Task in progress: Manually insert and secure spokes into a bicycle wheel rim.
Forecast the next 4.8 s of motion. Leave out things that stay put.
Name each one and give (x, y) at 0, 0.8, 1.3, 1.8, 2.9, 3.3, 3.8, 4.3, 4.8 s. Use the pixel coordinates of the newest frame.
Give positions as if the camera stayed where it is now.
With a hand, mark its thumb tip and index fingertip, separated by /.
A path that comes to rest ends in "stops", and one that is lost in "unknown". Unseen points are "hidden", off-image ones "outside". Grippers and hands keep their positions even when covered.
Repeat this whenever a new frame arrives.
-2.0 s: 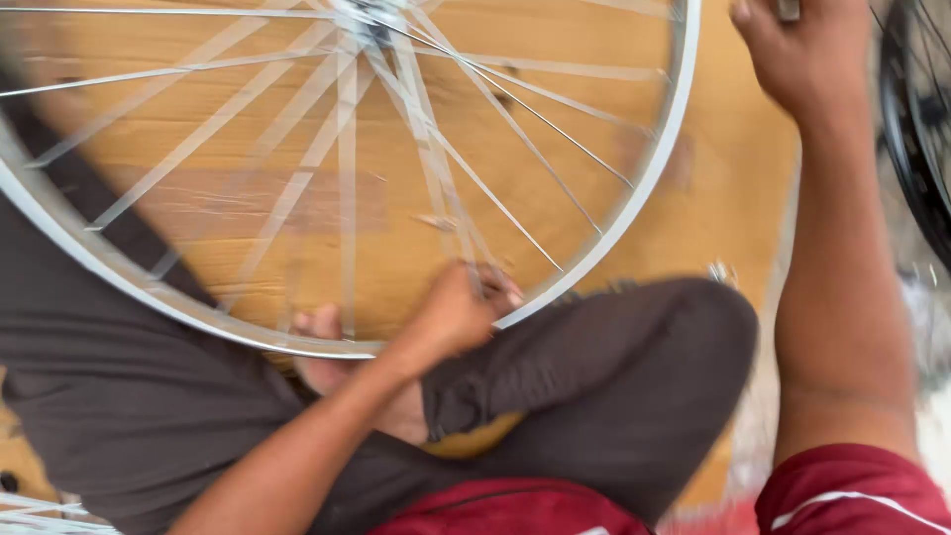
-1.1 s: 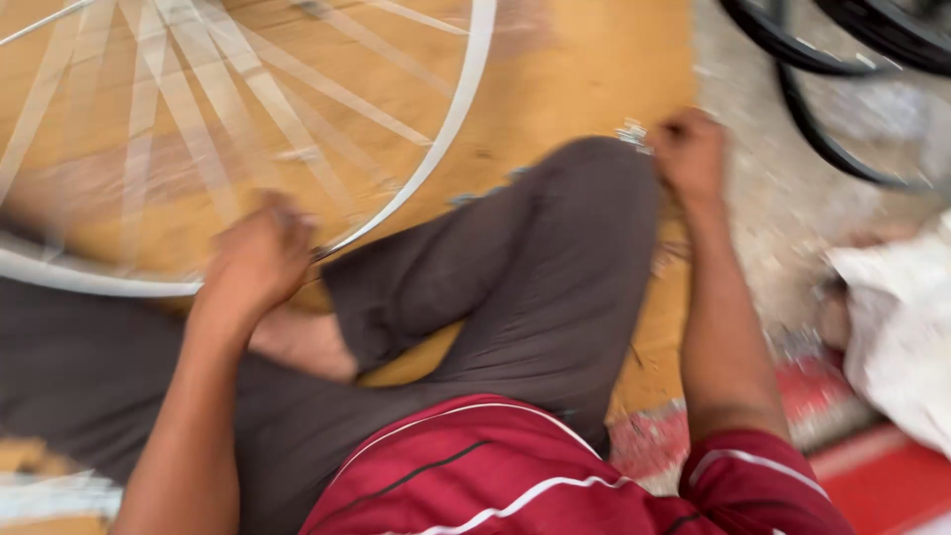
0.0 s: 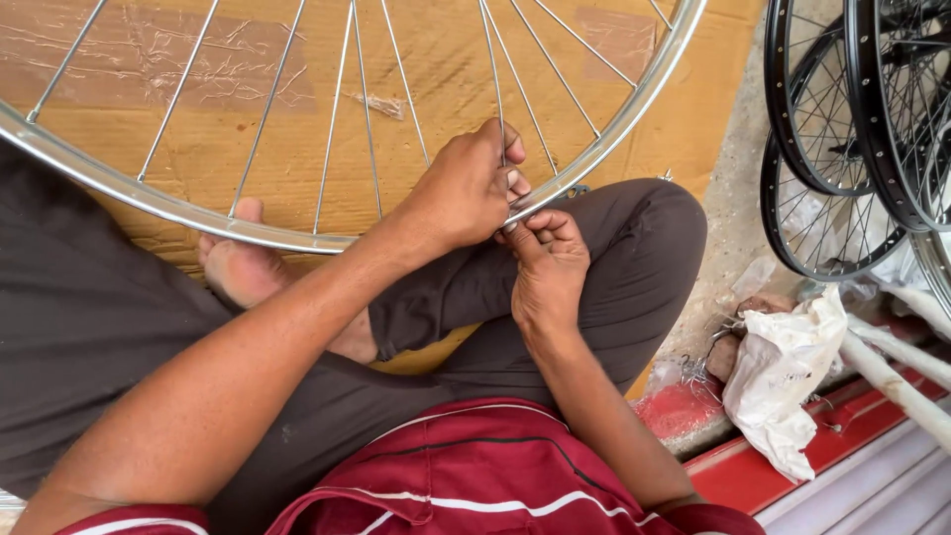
laced silver bicycle wheel: (342, 74) (338, 64) (338, 71) (343, 70) (327, 57) (326, 52) (327, 57) (390, 52) outside
left hand: (513, 171)/(513, 156) (500, 175)/(508, 155) (499, 173)/(507, 145) (504, 170)/(500, 127) (496, 172)/(500, 127) (497, 174)/(499, 130) (504, 175)/(500, 128) (360, 61)/(358, 48) (336, 259)/(353, 211)
right hand: (518, 219)/(535, 220) (513, 214)/(504, 223) (509, 213)/(499, 219) (509, 209)/(504, 213) (512, 211)/(500, 216) (514, 211)/(502, 217) (515, 207)/(501, 218) (515, 208)/(511, 208) (519, 186)/(507, 191)

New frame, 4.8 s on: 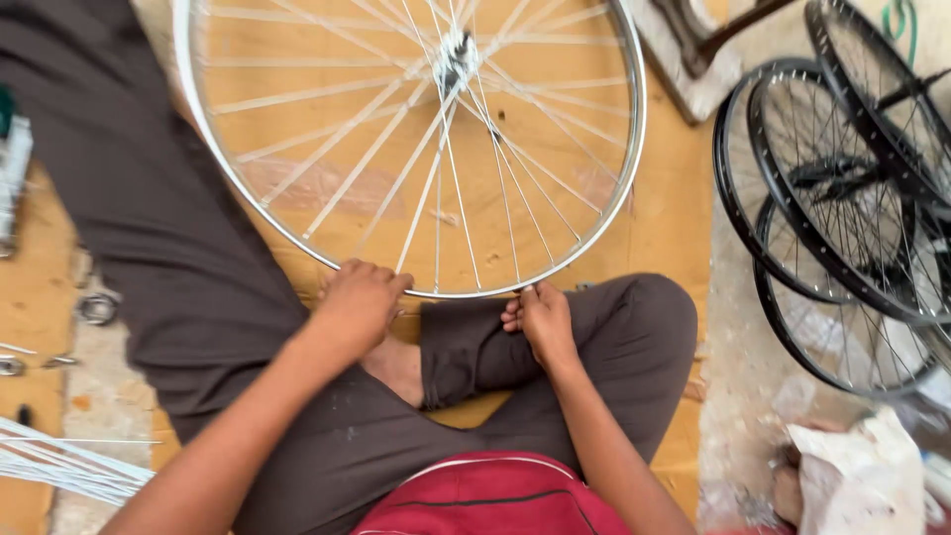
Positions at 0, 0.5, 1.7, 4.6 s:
laced silver bicycle wheel: (431, 89) (448, 91) (433, 95) (447, 129)
left hand: (392, 307)/(407, 277) (389, 304)/(405, 296) (389, 296)/(403, 288) (317, 37)/(211, 48)
right hand: (523, 282)/(515, 287) (522, 288)/(519, 293) (559, 270)/(547, 272) (656, 213)/(656, 194)

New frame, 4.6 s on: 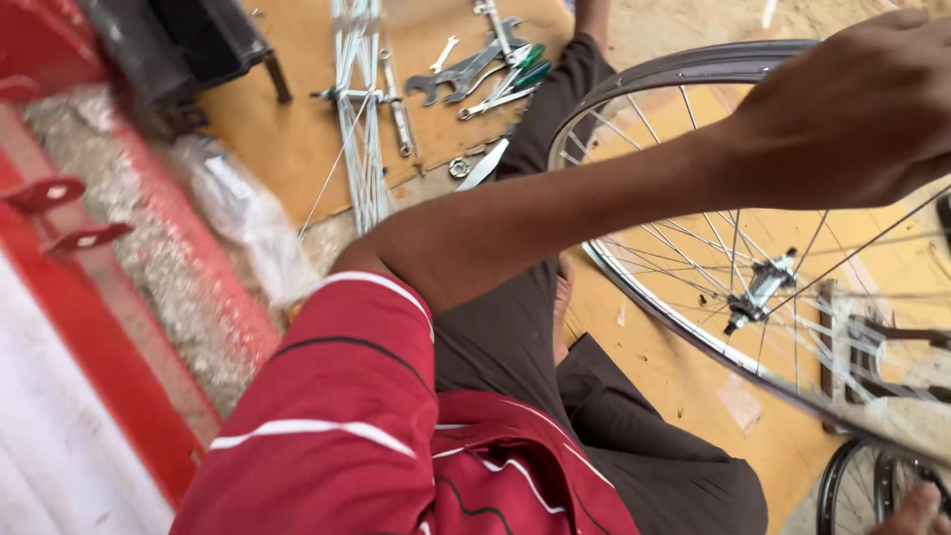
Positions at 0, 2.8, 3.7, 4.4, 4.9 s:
laced silver bicycle wheel: (765, 275) outside outside hidden hidden
bare silver wheel rim: hidden outside outside (922, 210) outside
left hand: outside/(929, 121) (586, 236)/(590, 241) (722, 238)/(729, 235) outside outside
right hand: (850, 493)/(863, 478) outside outside (651, 283)/(672, 268) outside

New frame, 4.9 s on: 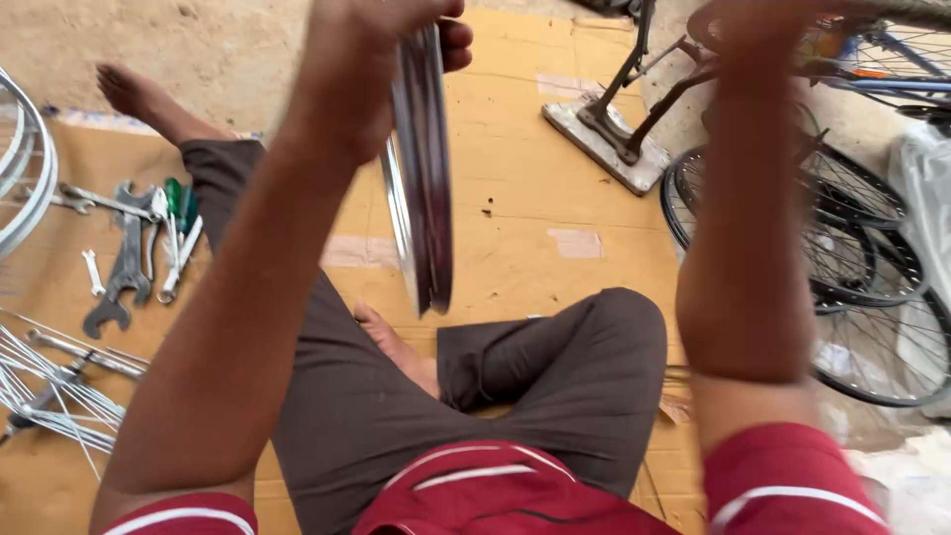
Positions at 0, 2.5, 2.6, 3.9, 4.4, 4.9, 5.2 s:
bare silver wheel rim: (419, 149) (476, 251) (474, 256) (405, 239) stops
hub with loose spokes: (52, 389) hidden (190, 487) (349, 240) (443, 271) (447, 251) (443, 247)
right hand: (687, 48)/(674, 49) (569, 367)/(569, 360) (564, 368)/(564, 361) (381, 237)/(356, 261) (433, 330)/(436, 322) (445, 301)/(443, 297) (441, 292)/(443, 294)

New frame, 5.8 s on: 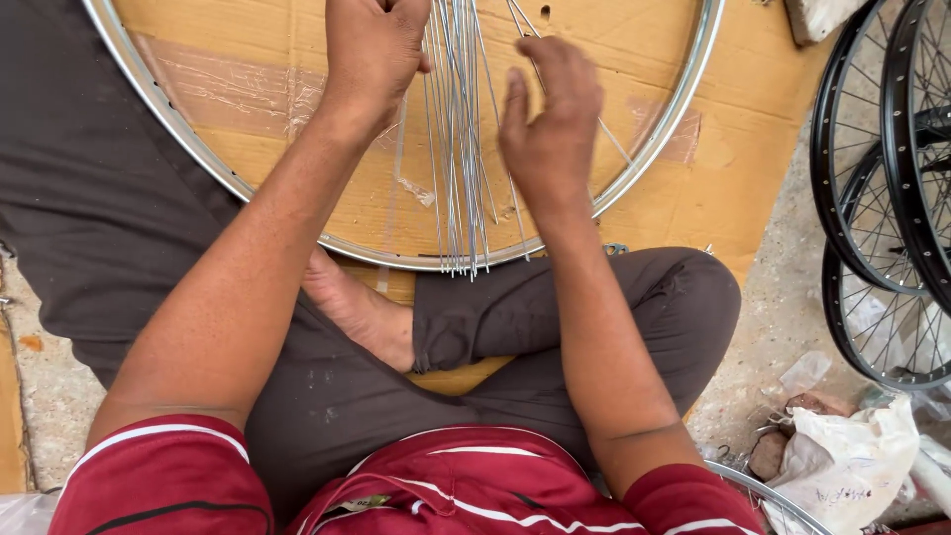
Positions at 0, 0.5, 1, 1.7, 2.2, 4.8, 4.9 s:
hub with loose spokes: (458, 74) (446, 87) (447, 86) (445, 90) (446, 105) (452, 100) (453, 101)
left hand: outside/(406, 34) (420, 7)/(405, 37) (417, 19)/(418, 43) outside/(402, 36) (337, 55)/(339, 84) unknown
right hand: (528, 69)/(539, 39) (541, 75)/(546, 71) (548, 76)/(557, 55) (443, 120)/(468, 106) (460, 111)/(467, 117) (481, 132)/(489, 131) (469, 137)/(472, 134)

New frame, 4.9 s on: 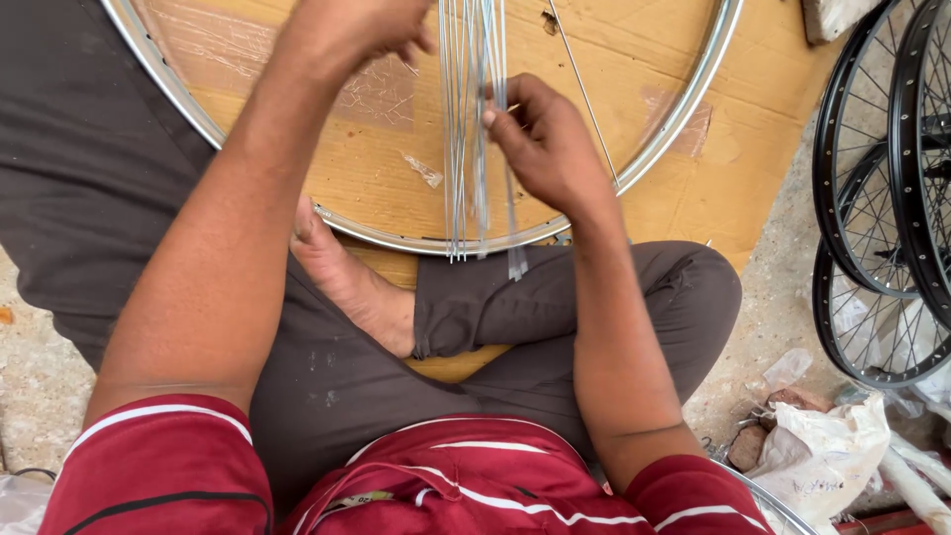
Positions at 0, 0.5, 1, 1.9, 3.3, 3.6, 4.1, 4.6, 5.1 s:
bare silver wheel rim: (423, 52) (423, 52) (423, 52) (423, 52) (423, 52) (423, 52) (427, 4) (461, 64) (523, 182)
hub with loose spokes: (475, 74) (469, 77) (470, 77) (449, 71) outside outside outside (505, 49) (531, 157)
left hand: outside/(419, 24) (466, 11)/(449, 22) (492, 33)/(484, 43) (470, 35)/(474, 36) outside (524, 62)/(519, 72) (567, 179)/(573, 185) (576, 160)/(581, 172) (576, 157)/(580, 166)
right hand: (492, 116)/(495, 113) (484, 105)/(480, 103) (482, 99)/(489, 107) (523, 82)/(527, 81) (557, 121)/(544, 104) (504, 195)/(501, 147) (606, 186)/(617, 210) (716, 166)/(703, 191) (737, 204)/(735, 210)

